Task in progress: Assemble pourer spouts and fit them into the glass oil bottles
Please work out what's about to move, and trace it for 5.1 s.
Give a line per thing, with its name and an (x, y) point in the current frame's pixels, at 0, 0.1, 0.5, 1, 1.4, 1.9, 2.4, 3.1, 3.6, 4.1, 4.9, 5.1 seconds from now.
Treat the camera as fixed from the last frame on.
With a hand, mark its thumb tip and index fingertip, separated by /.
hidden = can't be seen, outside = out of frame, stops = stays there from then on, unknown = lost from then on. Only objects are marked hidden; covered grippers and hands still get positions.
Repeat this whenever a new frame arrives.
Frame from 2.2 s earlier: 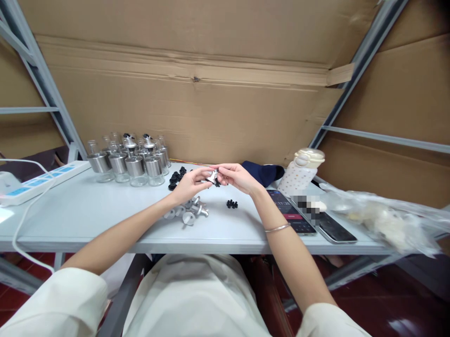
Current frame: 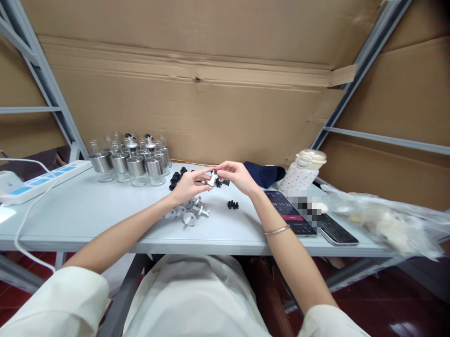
metal pourer spout with black flip lever: (212, 179) (211, 178) (211, 179) (212, 179) (212, 182) (210, 177) (209, 174) (208, 173) (206, 171) (207, 166) (221, 157) (225, 153)
glass oil bottle with steel sleeve: (120, 165) (120, 165) (120, 165) (120, 165) (120, 165) (120, 165) (120, 165) (120, 165) (120, 165) (120, 165) (118, 166) (106, 159)
left hand: (212, 189)/(215, 167) (212, 187)/(214, 166) (211, 187)/(216, 168) (211, 188)/(215, 169) (210, 190)/(215, 173) (209, 185)/(212, 168) (208, 183)/(213, 165) (208, 181)/(210, 166) (208, 178)/(206, 164) (208, 177)/(210, 158) (121, 150)/(115, 141) (110, 139)/(99, 131)
right hand: (216, 173)/(215, 170) (217, 171)/(215, 169) (218, 173)/(215, 173) (219, 178)/(211, 176) (219, 182)/(212, 179) (216, 176)/(210, 168) (210, 178)/(210, 165) (206, 183)/(207, 167) (205, 181)/(206, 168) (207, 175)/(204, 163) (218, 163)/(216, 159) (222, 160)/(217, 156)

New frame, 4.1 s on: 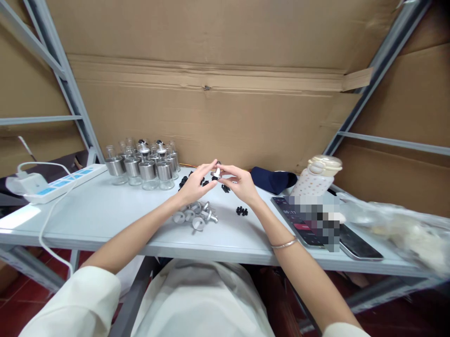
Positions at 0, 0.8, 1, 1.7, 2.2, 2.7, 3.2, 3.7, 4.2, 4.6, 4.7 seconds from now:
metal pourer spout with black flip lever: (217, 171) (230, 163) (234, 159) (250, 167) (239, 182) (240, 182) (239, 185) (239, 188) (241, 186) (112, 128) (115, 131)
glass oil bottle with steel sleeve: (132, 168) (131, 169) (121, 163) (236, 220) (233, 218) (232, 219) (234, 219) (234, 220) (233, 226) (121, 163) (124, 165)
left hand: (217, 182)/(220, 163) (134, 154)/(129, 146) (126, 144)/(116, 137) (240, 202)/(227, 176) (242, 210)/(232, 179) (241, 209)/(233, 180) (243, 212)/(231, 186) (240, 207)/(230, 187) (238, 207)/(230, 183) (132, 140)/(108, 130) (134, 141)/(112, 133)
right hand: (216, 180)/(214, 168) (228, 168)/(226, 165) (231, 166)/(227, 161) (251, 176)/(243, 166) (230, 202)/(231, 186) (232, 200)/(234, 184) (229, 210)/(233, 192) (229, 204)/(230, 194) (253, 225)/(259, 196) (226, 219)/(223, 211) (221, 220)/(218, 214)

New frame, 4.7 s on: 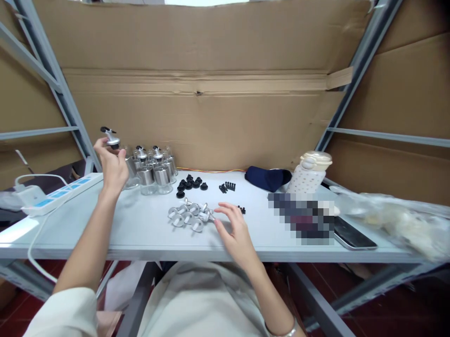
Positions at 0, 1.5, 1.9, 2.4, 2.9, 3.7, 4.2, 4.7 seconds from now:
metal pourer spout with black flip lever: (111, 139) (127, 152) stops
glass oil bottle with steel sleeve: (121, 172) (133, 174) stops
metal pourer spout body: (210, 216) (212, 217) (211, 215) (219, 206) stops
small black spout tip plug: hidden hidden hidden hidden hidden (244, 210) (244, 212) (227, 203)
left hand: (130, 148)/(108, 142) (210, 202)/(210, 206) (212, 205)/(211, 210) (216, 216)/(220, 202) (221, 223)/(227, 216) (218, 217)/(221, 211) stops
right hand: (218, 220)/(215, 214) (218, 222)/(215, 220) (216, 220)/(214, 220) (227, 205)/(224, 205) (230, 204)/(225, 205) (248, 212)/(245, 212) (249, 214)/(246, 215) (230, 205)/(225, 202)

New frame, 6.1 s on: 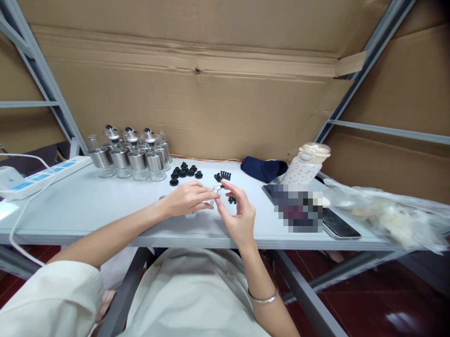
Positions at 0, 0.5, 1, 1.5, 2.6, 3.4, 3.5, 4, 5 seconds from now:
black ribbed rubber stopper: (174, 182) (174, 182) (174, 182) (174, 182) (173, 182) (201, 186) (201, 187) (205, 192) (205, 193)
left hand: (213, 206)/(218, 198) (213, 207)/(212, 201) (213, 209)/(212, 204) (213, 208)/(215, 202) (173, 181)/(177, 182) (199, 191)/(196, 183) (200, 191)/(196, 184) (203, 198)/(204, 189) (202, 200)/(200, 191)
right hand: (219, 199)/(222, 184) (215, 201)/(230, 182) (216, 202)/(230, 191) (215, 204)/(223, 188) (223, 196)/(220, 192) (219, 198)/(216, 193) (219, 198)/(216, 193) (218, 198)/(215, 194) (216, 202)/(213, 199)

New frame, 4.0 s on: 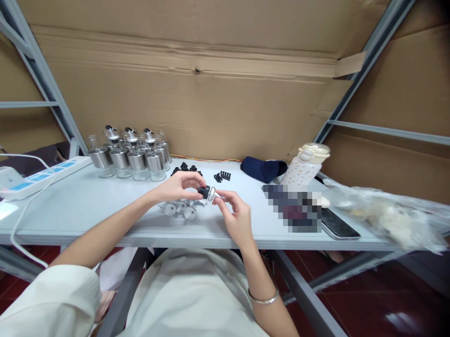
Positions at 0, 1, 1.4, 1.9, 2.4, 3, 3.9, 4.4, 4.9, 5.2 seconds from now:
black ribbed rubber stopper: (205, 192) (205, 193) (205, 194) (204, 197) (206, 198) (209, 190) (213, 196) (210, 200) stops
left hand: (202, 199)/(204, 189) (202, 200)/(200, 191) (203, 202)/(201, 193) (202, 204)/(201, 196) (205, 205)/(205, 197) (210, 197)/(205, 189) (211, 201)/(211, 194) (211, 207)/(206, 199) (203, 210)/(203, 201) (201, 210)/(201, 201)
right hand: (217, 199)/(214, 194) (216, 202)/(212, 200) (215, 203)/(212, 200) (215, 203)/(212, 201) (213, 204)/(212, 203) (222, 195)/(221, 190) (215, 202)/(214, 189) (213, 206)/(210, 196) (213, 210)/(211, 203) (211, 210)/(209, 202)

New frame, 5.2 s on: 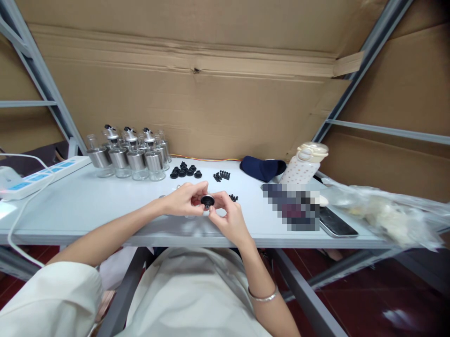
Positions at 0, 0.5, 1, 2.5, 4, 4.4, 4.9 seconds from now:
metal pourer spout body: (207, 198) (212, 193) (211, 194) (206, 181) (205, 182) (208, 184) (209, 186)
black ribbed rubber stopper: (207, 201) (212, 195) (211, 200) (204, 190) (202, 190) (204, 193) (205, 196)
black plastic flip lever: hidden hidden (229, 175) (227, 175) (212, 176) (213, 179) (213, 181)
left hand: (201, 209)/(201, 200) (207, 199)/(210, 190) (211, 203)/(211, 190) (204, 195)/(212, 186) (205, 196)/(211, 188) (206, 200)/(213, 193) (205, 202)/(214, 196)
right hand: (211, 209)/(208, 201) (212, 200)/(214, 195) (211, 203)/(214, 195) (230, 170)/(226, 172) (213, 172)/(214, 168) (214, 176)/(212, 172) (213, 179)/(210, 177)

